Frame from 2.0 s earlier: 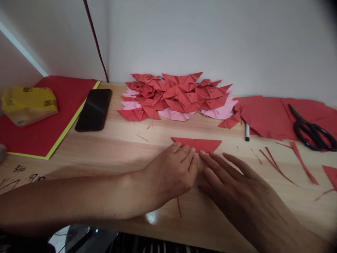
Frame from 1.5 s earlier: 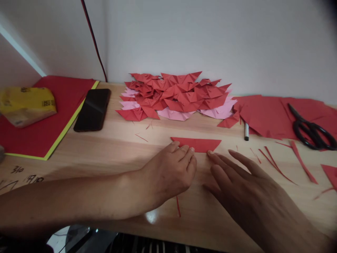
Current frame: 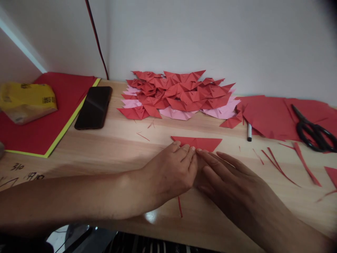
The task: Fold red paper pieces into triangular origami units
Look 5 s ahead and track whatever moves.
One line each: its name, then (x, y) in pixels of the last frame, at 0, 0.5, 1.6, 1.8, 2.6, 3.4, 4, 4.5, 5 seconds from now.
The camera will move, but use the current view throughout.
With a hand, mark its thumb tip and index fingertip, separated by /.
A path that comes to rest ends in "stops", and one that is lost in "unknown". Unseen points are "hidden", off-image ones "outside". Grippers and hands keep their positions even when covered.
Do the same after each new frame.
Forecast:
left hand: (190, 165)/(196, 156) (189, 165)/(194, 158) (195, 167)/(199, 160) (194, 167)/(202, 161) (181, 163)/(183, 166) (191, 165)/(196, 165) (184, 164)/(189, 165) (185, 166)/(191, 165) (181, 165)/(182, 168)
right hand: (207, 180)/(194, 171) (212, 179)/(202, 169) (220, 178)/(201, 170) (219, 178)/(199, 168) (219, 177)/(205, 176) (220, 178)/(202, 174) (215, 175)/(202, 175) (214, 178)/(201, 171) (221, 178)/(207, 179)

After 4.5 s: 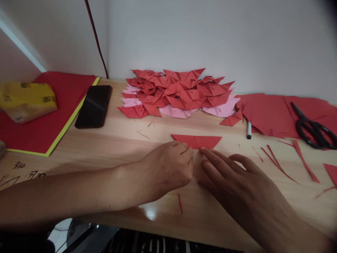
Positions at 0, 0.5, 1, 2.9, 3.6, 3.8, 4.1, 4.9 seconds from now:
left hand: (185, 163)/(190, 162) (181, 163)/(182, 165) (183, 165)/(182, 164) (179, 161)/(183, 165) (182, 163)/(186, 164) (180, 162)/(184, 164) (192, 165)/(197, 149) (187, 148)/(181, 143)
right hand: (214, 175)/(201, 169) (221, 175)/(207, 177) (203, 180)/(194, 161) (212, 169)/(206, 171) (196, 166)/(194, 156) (198, 160)/(195, 144) (200, 160)/(196, 135) (209, 147)/(213, 142)

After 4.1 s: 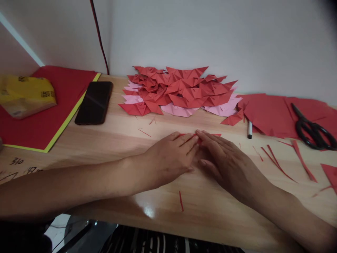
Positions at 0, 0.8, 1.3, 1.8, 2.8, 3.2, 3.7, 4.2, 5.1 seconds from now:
folded red paper piece: (199, 141) (198, 140) (198, 147) (201, 149) (197, 144) (196, 146) (196, 146) (196, 147) (194, 145)
left hand: (193, 164)/(199, 148) (188, 146)/(183, 141) (189, 146)/(187, 144) (192, 151)/(190, 150) (189, 153)/(186, 157) (192, 156)/(188, 161) (194, 158)/(190, 161) (192, 157)/(188, 160) (185, 168)/(186, 169)
right hand: (201, 158)/(197, 134) (210, 146)/(214, 141) (210, 143)/(213, 141) (214, 142)/(211, 140) (205, 158)/(199, 157) (203, 159)/(199, 160) (202, 159)/(200, 162) (201, 158)/(204, 163) (199, 157)/(203, 162)

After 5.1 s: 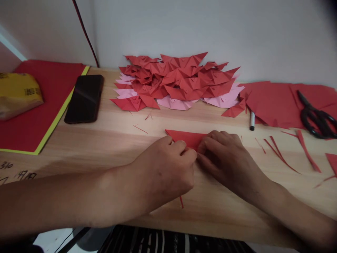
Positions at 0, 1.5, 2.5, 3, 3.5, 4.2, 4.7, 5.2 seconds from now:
folded red paper piece: (193, 140) (196, 140) (198, 142) (197, 140) (199, 142) (196, 130) (199, 140) (199, 140)
right hand: (199, 152)/(203, 158) (224, 171)/(197, 159) (221, 185)/(198, 169) (202, 179)/(191, 164) (208, 165)/(199, 159) (203, 145)/(198, 139) (205, 146)/(201, 146) (206, 141)/(206, 145)

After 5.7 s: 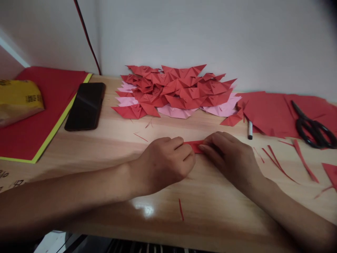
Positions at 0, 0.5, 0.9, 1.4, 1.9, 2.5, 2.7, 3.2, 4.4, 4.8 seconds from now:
folded red paper piece: (195, 147) (197, 150) (196, 150) (195, 150) (196, 150) (199, 150) (198, 150) (196, 149) (193, 151) (197, 153)
left hand: (184, 154)/(186, 158) (189, 159)/(191, 163) (189, 163)/(189, 166) (188, 164)/(187, 168) (193, 167)/(194, 163) (192, 168)/(198, 157) (191, 167)/(196, 158) (187, 167)/(196, 155) (186, 171)/(193, 157) (183, 169)/(186, 161)
right hand: (202, 145)/(208, 150) (205, 147)/(209, 153) (204, 147)/(209, 153) (202, 146)/(211, 152) (201, 146)/(210, 151) (207, 143)/(202, 141) (208, 148)/(201, 139) (196, 185)/(195, 155) (193, 183)/(195, 154) (210, 183)/(218, 154)

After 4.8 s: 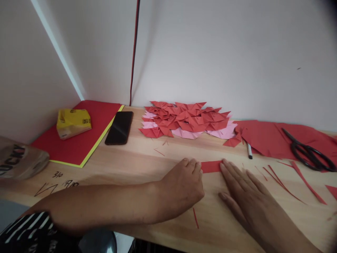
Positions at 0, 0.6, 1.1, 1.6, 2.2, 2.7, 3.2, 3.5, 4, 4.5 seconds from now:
folded red paper piece: (206, 167) (201, 167) (203, 167) (207, 166) (205, 167) (203, 166) (198, 169) (196, 174) (199, 175) (201, 174)
left hand: (195, 182)/(198, 175) (199, 187)/(199, 177) (202, 182)/(205, 171) (198, 184)/(204, 171) (199, 185)/(202, 172) (200, 184)/(205, 173) (188, 178)/(197, 173) (188, 183)/(196, 176) stops
right hand: (220, 195)/(223, 166) (205, 195)/(202, 169) (204, 195)/(200, 168) (221, 191)/(224, 162) (213, 190)/(212, 165) (203, 194)/(200, 165) (200, 195)/(198, 167) (197, 202)/(197, 170) (201, 198)/(202, 166) (206, 194)/(208, 164)

